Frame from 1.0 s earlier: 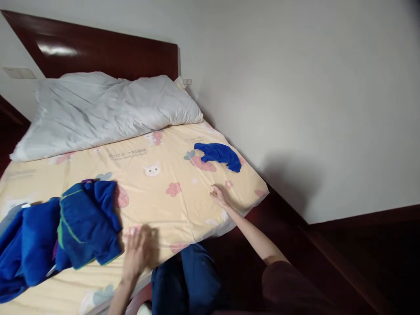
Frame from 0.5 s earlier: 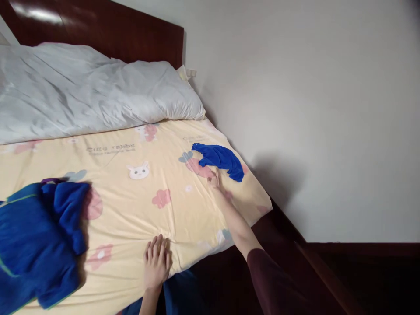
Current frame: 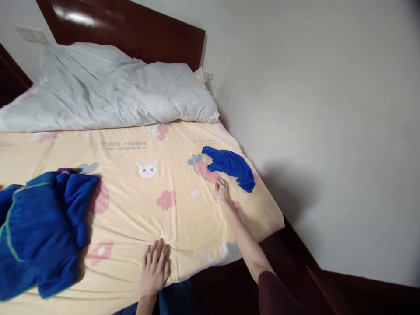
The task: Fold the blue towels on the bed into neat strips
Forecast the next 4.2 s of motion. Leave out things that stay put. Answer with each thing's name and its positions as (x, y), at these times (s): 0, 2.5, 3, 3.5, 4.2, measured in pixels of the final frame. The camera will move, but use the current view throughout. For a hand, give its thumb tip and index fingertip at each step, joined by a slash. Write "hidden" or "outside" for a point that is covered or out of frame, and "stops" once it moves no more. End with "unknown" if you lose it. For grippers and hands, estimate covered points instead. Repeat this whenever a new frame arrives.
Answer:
long blue towel: (231, 164) hidden hidden outside outside
small crumpled blue towel: hidden (208, 172) (229, 168) stops

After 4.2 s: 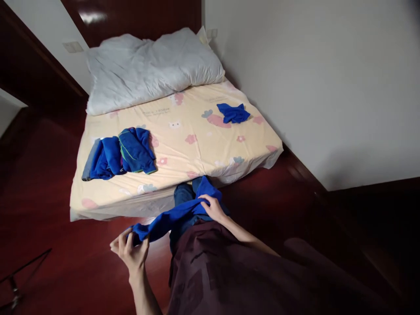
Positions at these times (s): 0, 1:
long blue towel: (176, 215) (185, 214)
left hand: (145, 230)/(138, 233) (192, 217)/(195, 212)
right hand: (201, 205)/(196, 201) (195, 212)/(194, 216)

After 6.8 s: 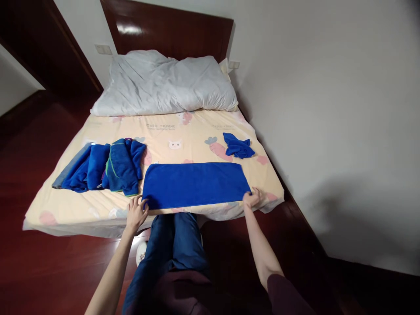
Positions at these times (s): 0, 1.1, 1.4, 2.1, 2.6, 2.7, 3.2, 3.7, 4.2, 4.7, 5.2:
long blue towel: (196, 185) (196, 170) stops
left hand: (148, 203)/(150, 199) (187, 189)/(187, 178) (187, 190)/(187, 179) (187, 195)/(184, 185) (187, 190)/(187, 179) (187, 190)/(187, 179) (187, 190)/(187, 179) (186, 190)/(187, 179) (186, 191)/(187, 180) (186, 191)/(187, 181) (203, 184)/(204, 175)
right hand: (248, 191)/(249, 186) (211, 183)/(212, 175) (236, 181)/(238, 174) (173, 183)/(170, 176) (217, 170)/(216, 164) (223, 169)/(224, 163) (236, 165)/(236, 161) (239, 162)/(239, 160) (231, 165)/(236, 160) (203, 187)/(206, 179) (205, 188)/(206, 179)

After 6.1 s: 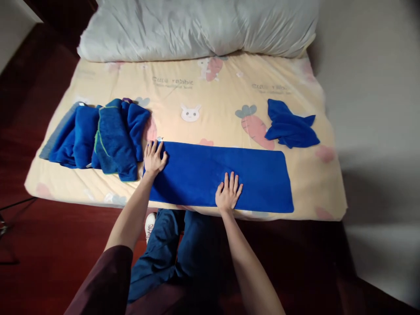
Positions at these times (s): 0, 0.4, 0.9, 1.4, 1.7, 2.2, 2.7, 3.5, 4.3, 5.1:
left hand: (167, 153)/(163, 142) (159, 146)/(160, 139) (156, 140)/(154, 136) (164, 177)/(160, 164) (163, 178)/(159, 164) (163, 180)/(158, 164) (163, 179)/(159, 164) (163, 179)/(159, 164) (170, 225)/(169, 209) (196, 179)/(201, 178)
right hand: (224, 185)/(228, 172) (224, 183)/(228, 172) (224, 184)/(227, 172) (223, 183)/(227, 172) (223, 183)/(226, 172) (212, 175)/(213, 162) (250, 155)/(257, 148) (235, 189)/(246, 180) (235, 204)/(237, 196) (213, 204)/(212, 205)

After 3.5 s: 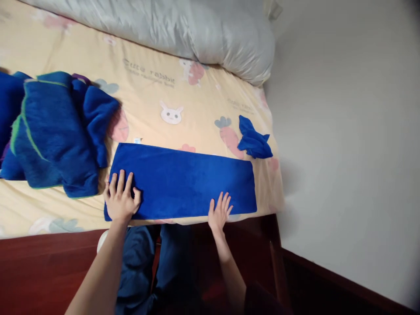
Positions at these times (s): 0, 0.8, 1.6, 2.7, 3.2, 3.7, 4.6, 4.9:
long blue towel: (185, 184) (185, 184) (185, 184) (195, 184) (210, 207) outside (189, 311) (207, 222)
left hand: (137, 191)/(133, 172) (147, 249)/(144, 229) (182, 192)/(186, 189) (205, 147)/(204, 145) (224, 142)/(217, 139) unknown
right hand: (216, 198)/(225, 188) (217, 213)/(217, 205) (195, 216)/(195, 216) (200, 222)/(195, 221) (270, 256)/(250, 242) outside (362, 277)/(326, 226) (351, 193)/(320, 166)

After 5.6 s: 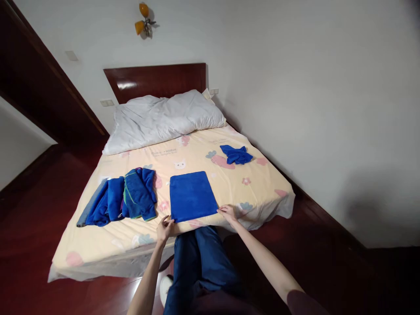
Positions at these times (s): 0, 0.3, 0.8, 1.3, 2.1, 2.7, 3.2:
left hand: (174, 220)/(171, 217) (172, 223)/(171, 223) (175, 221)/(174, 223) (174, 184)/(173, 187) (174, 180)/(174, 180) (183, 180)/(182, 175) (187, 186)/(184, 178)
right hand: (216, 211)/(220, 211) (221, 213)/(224, 212) (219, 211)/(220, 210) (205, 179)/(208, 182) (204, 175)/(205, 175) (196, 177)/(196, 171) (196, 183)/(197, 174)

